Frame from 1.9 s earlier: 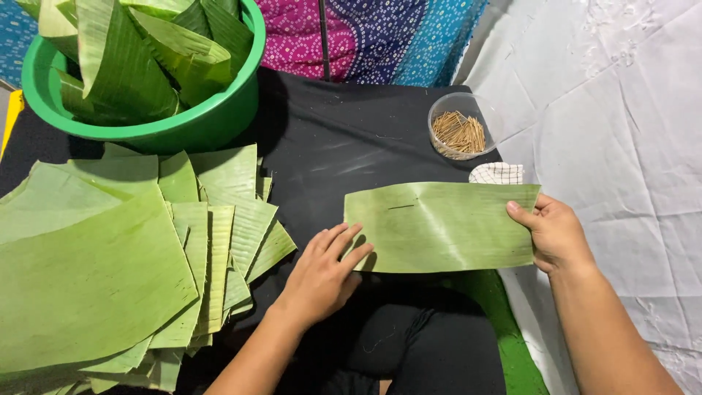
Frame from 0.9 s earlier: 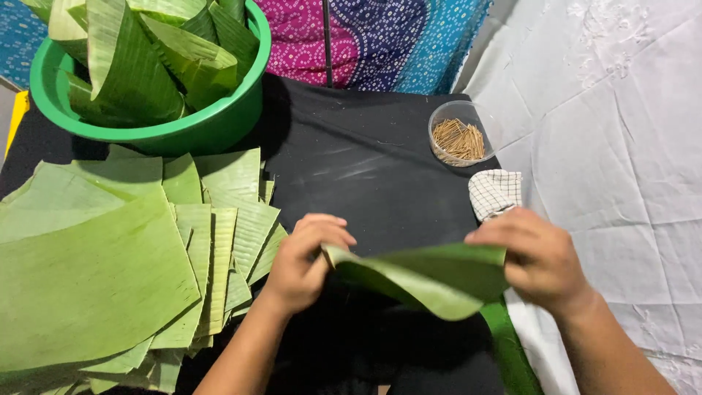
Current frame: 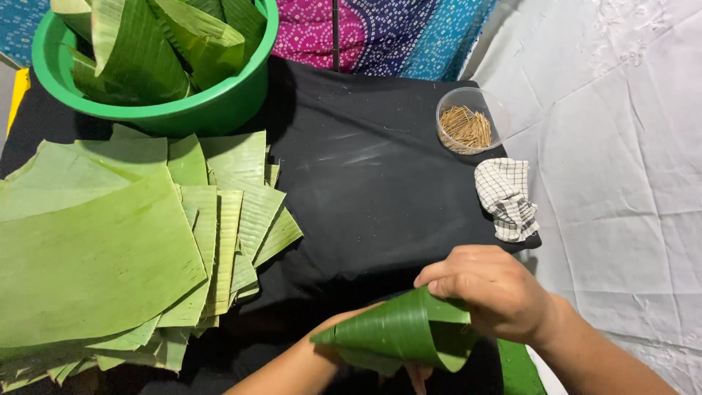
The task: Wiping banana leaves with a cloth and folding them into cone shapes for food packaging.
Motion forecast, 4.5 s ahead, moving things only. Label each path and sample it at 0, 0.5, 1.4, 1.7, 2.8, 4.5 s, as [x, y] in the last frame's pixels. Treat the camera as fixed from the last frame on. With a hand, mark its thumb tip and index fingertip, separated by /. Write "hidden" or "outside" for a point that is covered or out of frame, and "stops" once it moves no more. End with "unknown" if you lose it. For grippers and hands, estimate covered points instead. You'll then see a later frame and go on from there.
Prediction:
green banana leaf piece: [404, 329] [398, 296] [413, 289] [412, 300] [384, 242] [399, 172]
left hand: [409, 375]/[412, 353] [367, 324]/[330, 294] [368, 308]/[361, 285] [359, 299]/[394, 304] [360, 271]/[380, 260] [394, 206]/[402, 191]
right hand: [433, 305]/[433, 296] [438, 269]/[441, 256] [436, 268]/[417, 257] [413, 267]/[398, 257] [393, 275]/[384, 248] [435, 191]/[432, 165]

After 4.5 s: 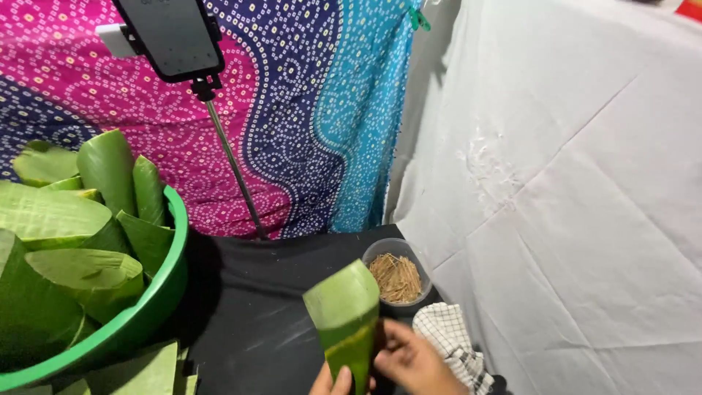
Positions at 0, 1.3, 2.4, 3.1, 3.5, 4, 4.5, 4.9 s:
green banana leaf piece: [347, 327] [339, 293] [335, 288] [335, 291] [316, 303] [280, 381] outside outside
wooden toothpick: hidden hidden hidden hidden [362, 318] outside outside hidden
left hand: [346, 373]/[354, 346] [335, 324]/[346, 313] [333, 319]/[343, 308] [332, 321]/[343, 312] [313, 337]/[329, 325] outside outside outside
right hand: [378, 363]/[373, 326] [392, 264]/[390, 260] [413, 276]/[409, 280] [392, 259]/[395, 259] [378, 323]/[374, 321] outside outside outside

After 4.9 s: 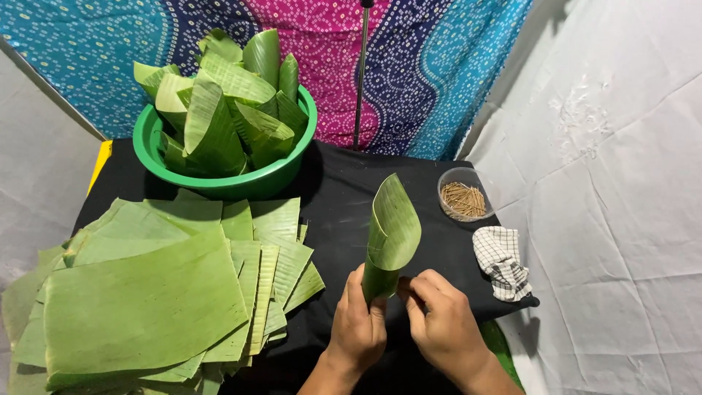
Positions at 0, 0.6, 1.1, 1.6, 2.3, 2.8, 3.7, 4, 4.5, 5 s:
green banana leaf piece: [389, 237] [415, 253] [399, 244] [407, 252] [410, 252] [402, 259] [410, 286] [412, 288] [401, 262] [396, 251]
left hand: [381, 296]/[376, 263] [393, 302]/[384, 267] [392, 304]/[396, 290] [379, 296]/[403, 288] [383, 304]/[408, 284] [386, 308]/[406, 286] [385, 329]/[395, 320] [386, 328]/[397, 325] [389, 291]/[387, 285] [397, 279]/[391, 279]
right hand: [408, 300]/[399, 291] [420, 305]/[407, 289] [414, 306]/[410, 301] [418, 318]/[417, 314] [413, 321]/[425, 326] [403, 320]/[425, 318] [395, 341]/[402, 282] [399, 342]/[404, 284] [455, 309]/[474, 273] [489, 278]/[505, 254]

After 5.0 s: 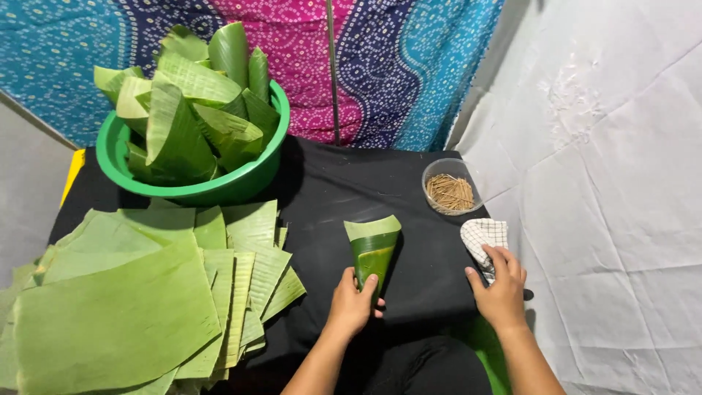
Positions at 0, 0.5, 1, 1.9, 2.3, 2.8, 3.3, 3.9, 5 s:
green banana leaf piece: [373, 249] [368, 261] [309, 265] [350, 263] [352, 259] [356, 241] [351, 258] [343, 272] [355, 256]
white checkered cloth: [485, 241] [485, 241] [485, 241] [485, 241] [477, 235] [339, 265] [365, 215] [340, 227] [394, 204]
left hand: [374, 278]/[369, 278] [360, 313]/[348, 269] [316, 342]/[286, 299] [337, 302]/[346, 300] [338, 295]/[342, 297] [333, 290]/[334, 284] [340, 284]/[336, 286] [337, 288]/[334, 287] [334, 287]/[335, 291]
right hand: [470, 272]/[485, 248] [430, 291]/[437, 272] [336, 301]/[347, 263] [387, 294]/[398, 263] [459, 252]/[467, 227] [341, 297]/[330, 277] [366, 233]/[356, 220] [340, 246]/[332, 233] [395, 208]/[389, 192]

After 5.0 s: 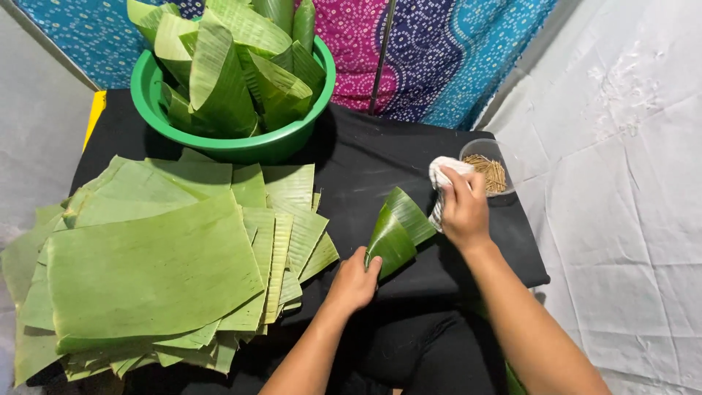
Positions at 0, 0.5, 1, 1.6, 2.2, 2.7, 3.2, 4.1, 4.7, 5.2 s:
green banana leaf piece: [396, 230] [386, 229] [390, 237] [390, 237] [402, 227] [398, 230] [422, 238] [393, 237] [383, 237] [395, 239]
white checkered cloth: [446, 181] [391, 229] [422, 217] [417, 209] [374, 246] [444, 200] [459, 221] [452, 213] [411, 234] [434, 213]
left hand: [374, 259]/[371, 264] [372, 261]/[372, 267] [373, 263]/[373, 268] [372, 261]/[372, 269] [370, 262]/[371, 265] [372, 260]/[373, 267] [397, 282]/[395, 256] [379, 259]/[387, 264] [383, 260]/[387, 270] [382, 262]/[386, 274]
right hand: [446, 185]/[441, 168] [382, 250]/[376, 231] [415, 236]/[406, 219] [409, 219]/[405, 206] [369, 269]/[358, 249] [444, 202]/[440, 192] [416, 260]/[429, 237] [440, 218]/[458, 191] [409, 263]/[414, 237] [429, 228]/[435, 211]

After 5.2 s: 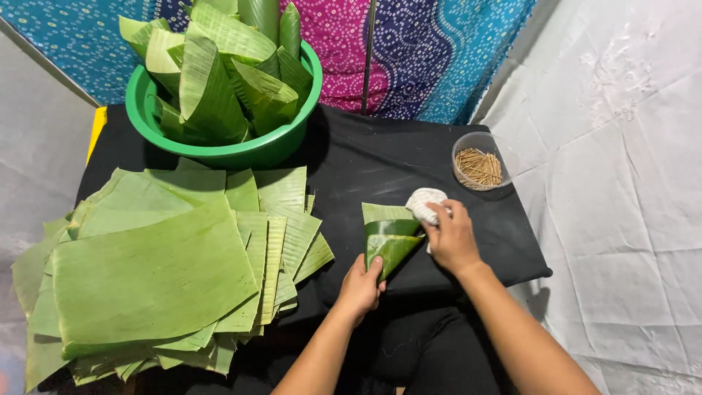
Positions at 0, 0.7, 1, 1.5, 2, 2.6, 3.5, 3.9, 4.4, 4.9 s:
green banana leaf piece: [388, 236] [386, 242] [393, 238] [388, 240] [399, 227] [395, 238] [397, 244] [397, 234] [433, 262] [423, 297]
white checkered cloth: [426, 207] [396, 213] [429, 182] [384, 199] [386, 242] [450, 205] [476, 204] [480, 215] [499, 244] [499, 244]
left hand: [377, 259]/[381, 270] [381, 261]/[384, 273] [384, 262]/[386, 274] [383, 262]/[384, 272] [381, 263]/[384, 272] [381, 262]/[386, 271] [381, 265]/[388, 267] [383, 269]/[384, 263] [400, 318]/[394, 286] [434, 359]/[396, 292]
right hand: [423, 223]/[429, 206] [406, 228]/[396, 213] [435, 199]/[427, 183] [399, 211]/[389, 202] [383, 265]/[380, 250] [444, 218]/[446, 207] [473, 217]/[471, 204] [468, 236]/[471, 216] [418, 304]/[444, 254] [444, 295]/[425, 266]

